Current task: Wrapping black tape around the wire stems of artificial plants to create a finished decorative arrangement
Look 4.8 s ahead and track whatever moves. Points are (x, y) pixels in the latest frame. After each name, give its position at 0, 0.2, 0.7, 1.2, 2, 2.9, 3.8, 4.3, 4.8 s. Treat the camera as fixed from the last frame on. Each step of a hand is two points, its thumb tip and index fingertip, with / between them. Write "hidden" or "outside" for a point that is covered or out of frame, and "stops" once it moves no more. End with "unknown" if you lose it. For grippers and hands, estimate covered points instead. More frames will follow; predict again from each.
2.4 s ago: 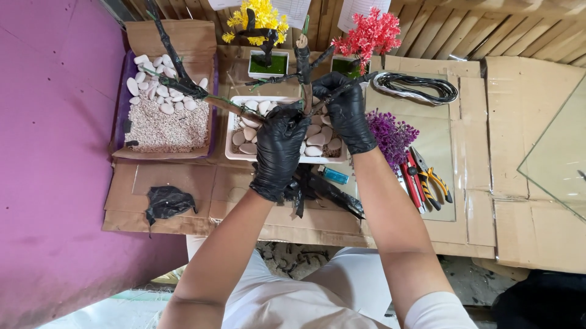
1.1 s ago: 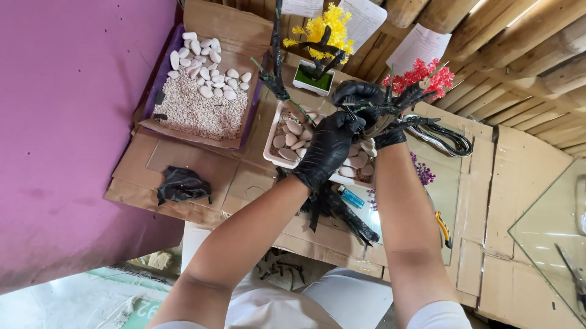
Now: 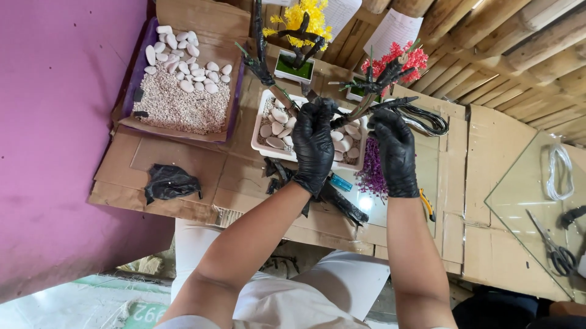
black tape strip: (353, 117) (346, 135) (338, 150) (345, 142) (342, 134) (358, 130) (370, 122) (366, 126) (361, 134)
left hand: (327, 110)/(328, 105) (329, 116)/(328, 106) (335, 129)/(335, 119) (343, 151)/(346, 138) (337, 158)/(336, 148) (352, 122)/(351, 112) stops
right hand: (375, 123)/(377, 111) (368, 148)/(369, 131) (349, 173)/(347, 158) (361, 139)/(352, 140) (349, 136)/(346, 134) (366, 136)/(368, 133) (391, 127)/(393, 122) (373, 130)/(378, 118) (372, 143)/(372, 140)

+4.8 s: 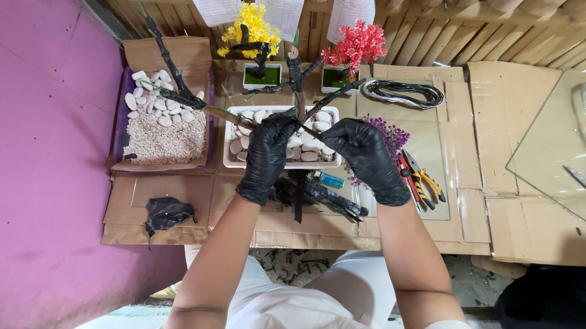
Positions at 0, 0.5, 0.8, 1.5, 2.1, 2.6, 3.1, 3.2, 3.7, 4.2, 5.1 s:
black tape strip: (311, 132) (312, 137) (316, 130) (313, 113) (304, 109) (298, 105) (300, 104) (295, 105) (299, 129) (289, 133) (290, 128)
left hand: (299, 120)/(299, 116) (300, 120)/(297, 114) (296, 121)/(295, 115) (298, 122)/(297, 115) (288, 118)/(291, 113) (301, 106)/(303, 110) (292, 98)/(292, 101) (288, 103)/(287, 104) (282, 121)/(279, 112) (284, 130)/(281, 125) (278, 123)/(284, 109)
right hand: (321, 140)/(321, 136) (320, 147)/(321, 143) (328, 136)/(329, 134) (319, 101)/(320, 103) (305, 94)/(306, 90) (291, 91)/(290, 79) (299, 90)/(297, 73) (302, 97)/(300, 79) (329, 141)/(324, 131) (290, 146)/(293, 135) (292, 133)/(295, 134)

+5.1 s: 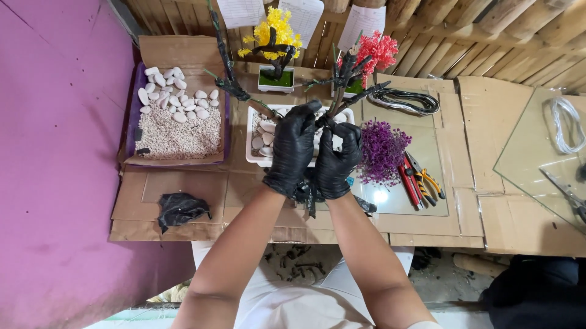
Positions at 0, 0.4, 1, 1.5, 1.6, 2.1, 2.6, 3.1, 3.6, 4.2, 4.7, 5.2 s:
blue lighter: hidden hidden hidden (341, 174) (339, 176) (365, 169) (353, 134) (345, 123) (351, 138) (349, 132) (341, 123) (360, 143)
left hand: (313, 116)/(321, 103) (330, 116)/(331, 109) (333, 112)/(331, 108) (334, 114)/(332, 107) (333, 113)/(331, 108) (334, 115)/(331, 110) (334, 115)/(331, 110) (336, 115)/(330, 111) (338, 111)/(332, 111) (335, 119)/(334, 112) stops
right hand: (326, 126)/(330, 127) (335, 128)/(341, 129) (348, 123)/(349, 122) (343, 179)/(343, 169) (338, 181)/(338, 169) (363, 172)/(364, 167) (342, 135)/(344, 135) (330, 123)/(338, 122) (337, 136)/(349, 127) (339, 129)/(349, 128) (327, 127)/(337, 123) (348, 146)/(357, 134)

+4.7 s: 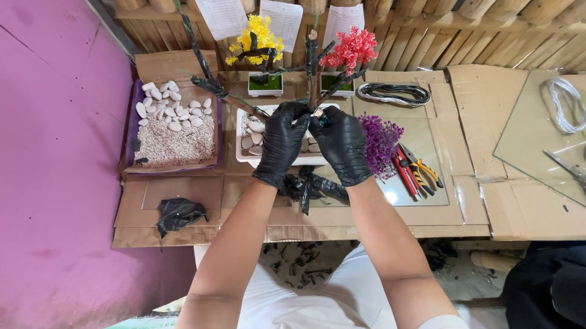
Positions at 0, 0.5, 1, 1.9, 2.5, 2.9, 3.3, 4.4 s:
blue lighter: (321, 118) (343, 137) (321, 139) (349, 178) (334, 169) (337, 176) stops
black tape strip: (306, 196) (306, 196) (306, 196) (306, 196) (306, 196) (306, 196) (306, 196) (314, 179)
left hand: (312, 112)/(308, 103) (314, 111)/(307, 104) (277, 184)/(282, 177) (240, 196)/(247, 193) (230, 192)/(239, 192) (242, 191)/(244, 189) (244, 192)/(246, 185) (288, 172)/(304, 165)
right hand: (306, 121)/(317, 117) (330, 139)/(338, 127) (310, 143)/(316, 114) (339, 178)/(341, 165) (329, 170)/(326, 162) (343, 176)/(342, 163) (326, 194)/(328, 184) (328, 170)/(324, 163)

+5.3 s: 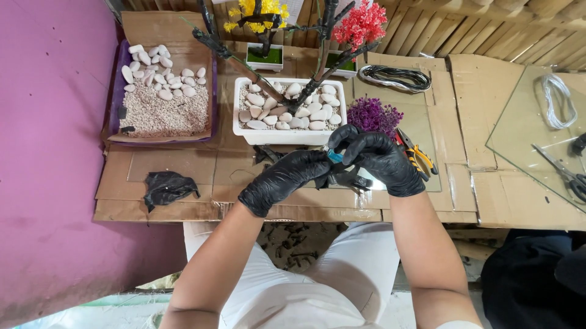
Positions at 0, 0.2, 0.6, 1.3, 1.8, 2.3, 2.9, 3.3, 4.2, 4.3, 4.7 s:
black tape strip: (327, 168) (324, 168) (325, 147) (334, 143) (343, 162) (312, 130) (305, 93) (308, 84) (312, 96) (313, 98) (322, 99)
left hand: (329, 162)/(333, 171) (327, 159)/(328, 163) (306, 145)/(307, 145) (291, 134)/(291, 131) (332, 145)/(331, 139) (321, 111)/(321, 106) (292, 102)/(284, 79) (307, 89)/(303, 63) (312, 80)/(310, 70) stops
right hand: (350, 159)/(345, 159) (359, 149)/(345, 149) (357, 148)/(350, 140) (385, 149)/(381, 138) (351, 158)/(357, 115) (319, 126)/(321, 121) (314, 92)/(316, 93) (310, 87)/(314, 88) (315, 93)/(318, 91) (317, 94)/(320, 92) (332, 100)/(336, 98)

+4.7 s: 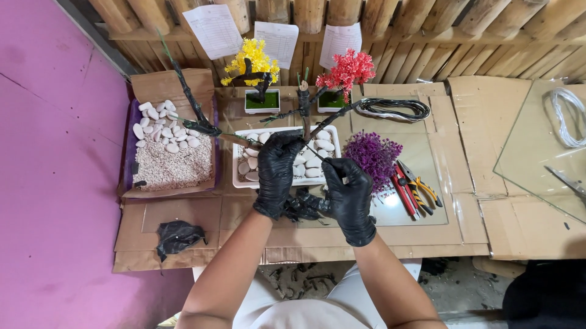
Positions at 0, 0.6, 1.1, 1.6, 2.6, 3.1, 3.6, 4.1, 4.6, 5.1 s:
black tape strip: (315, 153) (322, 148) (321, 153) (321, 147) (312, 131) (299, 123) (302, 129) (297, 129) (296, 134) (288, 132)
left hand: (304, 141)/(301, 134) (305, 141)/(300, 136) (303, 142)/(298, 137) (295, 148)/(291, 137) (298, 145)/(291, 138) (300, 145)/(291, 136) (303, 141)/(296, 132) (303, 142)/(296, 134) (304, 137)/(297, 129) (311, 136)/(301, 128)
right hand: (321, 163)/(324, 161) (332, 151)/(333, 150) (334, 158)/(338, 153) (341, 145)/(344, 138) (322, 110)/(322, 108) (308, 104)/(306, 102) (301, 112)/(301, 112) (295, 119)/(295, 118) (303, 141)/(288, 127) (300, 135)/(287, 126)

